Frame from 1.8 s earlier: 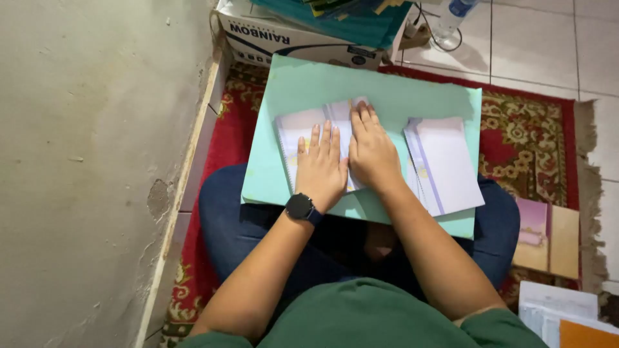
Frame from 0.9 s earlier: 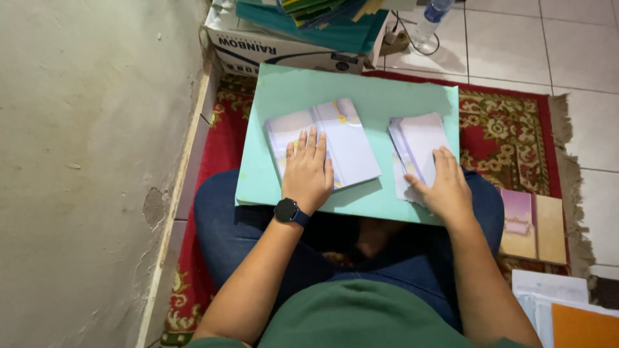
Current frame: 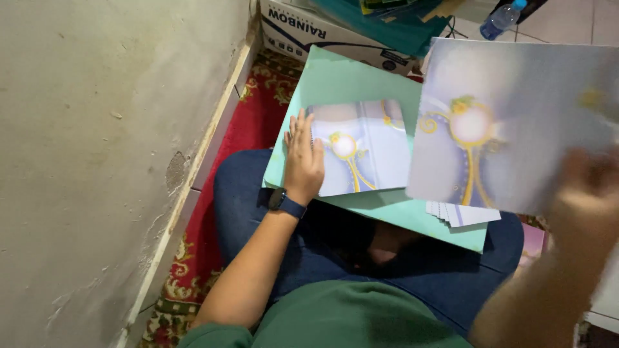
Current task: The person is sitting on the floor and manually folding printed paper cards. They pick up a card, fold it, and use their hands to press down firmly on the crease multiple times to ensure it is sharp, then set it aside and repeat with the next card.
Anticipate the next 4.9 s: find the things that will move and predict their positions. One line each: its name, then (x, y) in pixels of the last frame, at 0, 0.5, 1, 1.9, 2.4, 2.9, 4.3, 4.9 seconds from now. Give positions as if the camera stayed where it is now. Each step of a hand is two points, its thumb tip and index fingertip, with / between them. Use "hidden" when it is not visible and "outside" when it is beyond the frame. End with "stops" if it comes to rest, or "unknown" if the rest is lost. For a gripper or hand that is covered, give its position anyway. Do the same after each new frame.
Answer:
lavender printed card with gold ornament: (517, 126) (362, 143) stops
left hand: (316, 141)/(313, 117) (329, 142)/(312, 112) (349, 156)/(329, 123) (355, 161)/(338, 124) (342, 158)/(337, 124) (338, 150)/(324, 116) (368, 130)/(361, 100) (372, 151)/(369, 121)
right hand: (547, 167)/(544, 162) (407, 148)/(404, 141) (404, 143)/(400, 137) (356, 144)/(355, 115) (352, 137)/(354, 107) (374, 163)/(410, 126) (378, 150)/(385, 121) (380, 151)/(385, 122)

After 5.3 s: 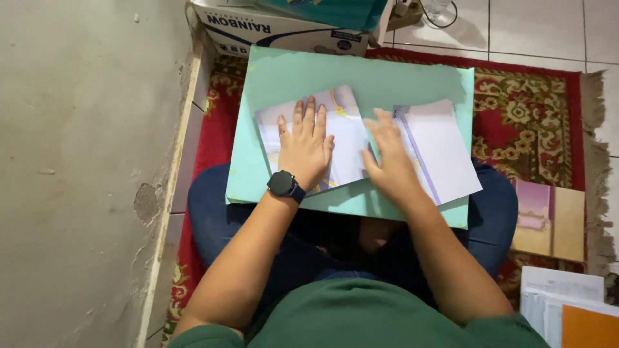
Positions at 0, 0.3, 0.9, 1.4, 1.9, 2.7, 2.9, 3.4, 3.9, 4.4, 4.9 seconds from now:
lavender printed card with gold ornament: (440, 151) (437, 147) (475, 131) (316, 143) (316, 141) (311, 146) (312, 144) (311, 144) (312, 143) (321, 142) (320, 143)
left hand: (332, 136)/(322, 106) (332, 136)/(324, 107) (266, 152)/(251, 126) (257, 148)/(241, 122) (285, 152)/(258, 122) (295, 155)/(260, 123) (299, 156)/(261, 122) (300, 155)/(262, 121) (302, 151)/(273, 125) (327, 128)/(316, 96) (331, 145)/(322, 114)
right hand: (365, 154)/(368, 121) (416, 181)/(454, 152) (529, 143)/(541, 134) (361, 141)/(366, 118) (353, 146)/(362, 118) (351, 157)/(365, 122) (311, 158)/(307, 129) (308, 150)/(308, 116) (335, 134)/(338, 104) stops

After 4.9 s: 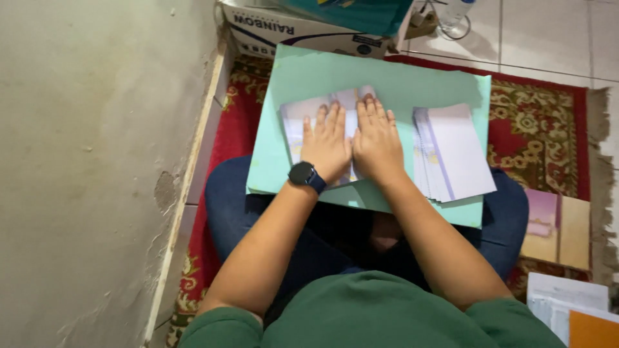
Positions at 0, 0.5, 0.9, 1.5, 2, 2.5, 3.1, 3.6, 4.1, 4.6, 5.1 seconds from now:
lavender printed card with gold ornament: (458, 152) (458, 152) (453, 145) (417, 181) (435, 171) (520, 110) (336, 135) stops
left hand: (349, 141)/(342, 110) (352, 157)/(352, 129) (351, 156)/(353, 129) (332, 151)/(333, 126) (323, 156)/(323, 133) (297, 147)/(297, 125) (305, 146)/(287, 119) (319, 153)/(297, 122) (330, 154)/(298, 123) (327, 153)/(312, 125) (326, 151)/(316, 128)
right hand: (358, 132)/(360, 102) (396, 138)/(403, 112) (433, 163)/(473, 135) (550, 136)/(543, 140) (415, 198)/(436, 159) (573, 126)/(566, 132) (390, 132)/(392, 105) (387, 131)/(389, 105) (356, 152)/(356, 125) (340, 158)/(334, 127) (335, 158)/(333, 125)

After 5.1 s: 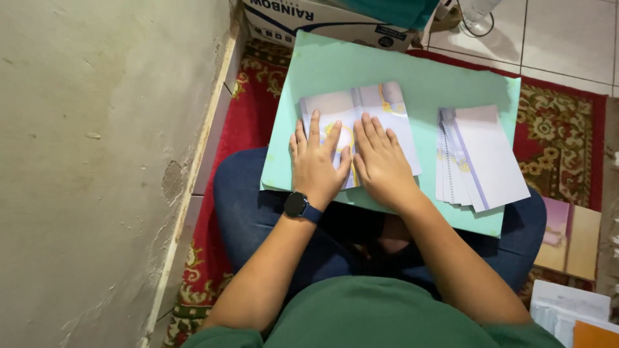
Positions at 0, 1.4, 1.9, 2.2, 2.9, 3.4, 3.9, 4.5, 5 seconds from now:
left hand: (347, 150)/(339, 125) (355, 148)/(349, 120) (349, 149)/(342, 118) (350, 151)/(342, 120) (377, 121)/(361, 89) (378, 168)/(376, 135) (373, 117)/(366, 83) (349, 154)/(337, 122) (361, 147)/(341, 117)
right hand: (356, 158)/(356, 123) (367, 155)/(358, 123) (354, 138)/(353, 104) (358, 161)/(358, 127) (382, 140)/(395, 108) (382, 139)/(395, 107) (385, 139)/(397, 108) (348, 134)/(353, 98) (368, 152)/(378, 119)

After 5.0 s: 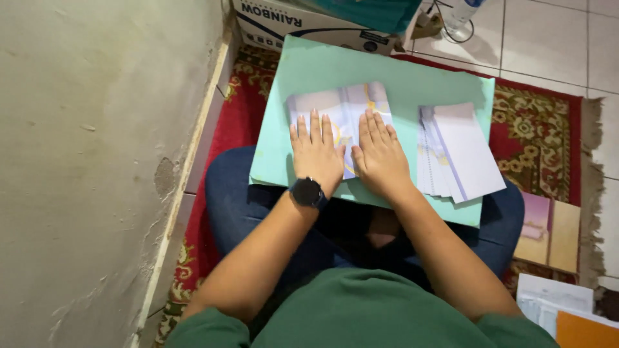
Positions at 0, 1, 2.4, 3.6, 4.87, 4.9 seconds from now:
lavender printed card with gold ornament: (465, 152) (463, 145) (346, 124) stops
left hand: (345, 143)/(326, 115) (343, 145)/(341, 118) (307, 137)/(301, 110) (328, 112)/(333, 83) stops
right hand: (352, 147)/(362, 116) (446, 168)/(488, 149) (375, 151)/(397, 112) (359, 185)/(374, 122) (350, 153)/(343, 121) (349, 150)/(342, 120)

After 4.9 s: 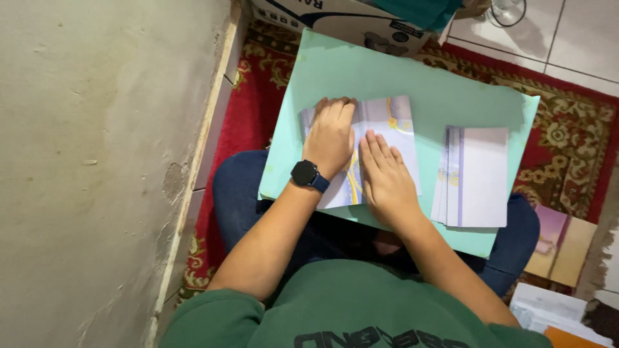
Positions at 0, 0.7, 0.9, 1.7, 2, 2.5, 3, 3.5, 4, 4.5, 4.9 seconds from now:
lavender printed card with gold ornament: (481, 177) (481, 177) (481, 177) (481, 177) (481, 177) (481, 177) (481, 177) (480, 174) (531, 177) (367, 154) (364, 151)
left hand: (348, 123)/(355, 101) (369, 139)/(372, 108) (378, 176)/(378, 143) (367, 160)/(365, 128) (370, 162)/(366, 127) (365, 142)/(365, 108) (374, 163)/(370, 130) (373, 164)/(370, 131) (341, 159)/(345, 133) (305, 154)/(298, 128) (334, 165)/(309, 128)
right hand: (365, 171)/(361, 139) (389, 149)/(403, 117) (390, 148)/(403, 117) (369, 156)/(371, 123) (374, 135)/(382, 101) (383, 162)/(393, 128) (404, 169)/(414, 139) (455, 191)/(506, 166) (577, 191)/(582, 197) (410, 153)/(419, 124) (400, 153)/(414, 121)

